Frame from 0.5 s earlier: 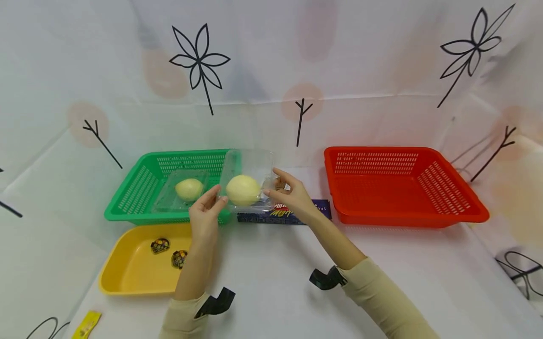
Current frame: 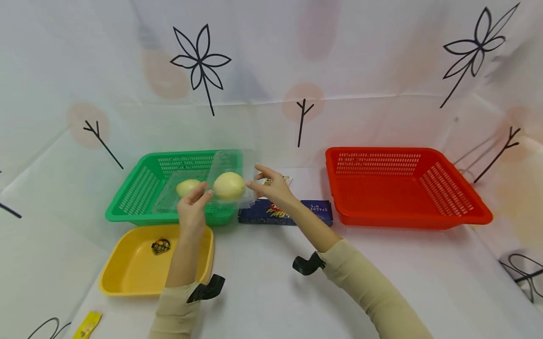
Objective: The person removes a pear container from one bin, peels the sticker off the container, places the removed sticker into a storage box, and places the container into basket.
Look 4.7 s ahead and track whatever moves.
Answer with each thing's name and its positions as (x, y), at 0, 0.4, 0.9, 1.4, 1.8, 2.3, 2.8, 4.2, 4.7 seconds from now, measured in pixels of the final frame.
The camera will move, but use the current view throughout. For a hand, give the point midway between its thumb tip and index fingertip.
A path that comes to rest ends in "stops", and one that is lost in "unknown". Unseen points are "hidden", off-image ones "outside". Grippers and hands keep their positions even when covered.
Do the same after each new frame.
clear plastic container with pear: (231, 182) (222, 178) (214, 179) (203, 183) (200, 183) (202, 186) (209, 185) stops
left hand: (215, 187) (207, 183) (199, 186) (188, 189) (181, 190) (185, 189) (189, 187) (194, 192) (194, 191)
right hand: (258, 174) (245, 168) (233, 168) (222, 175) (216, 180) (222, 181) (224, 184) (222, 195) (225, 195)

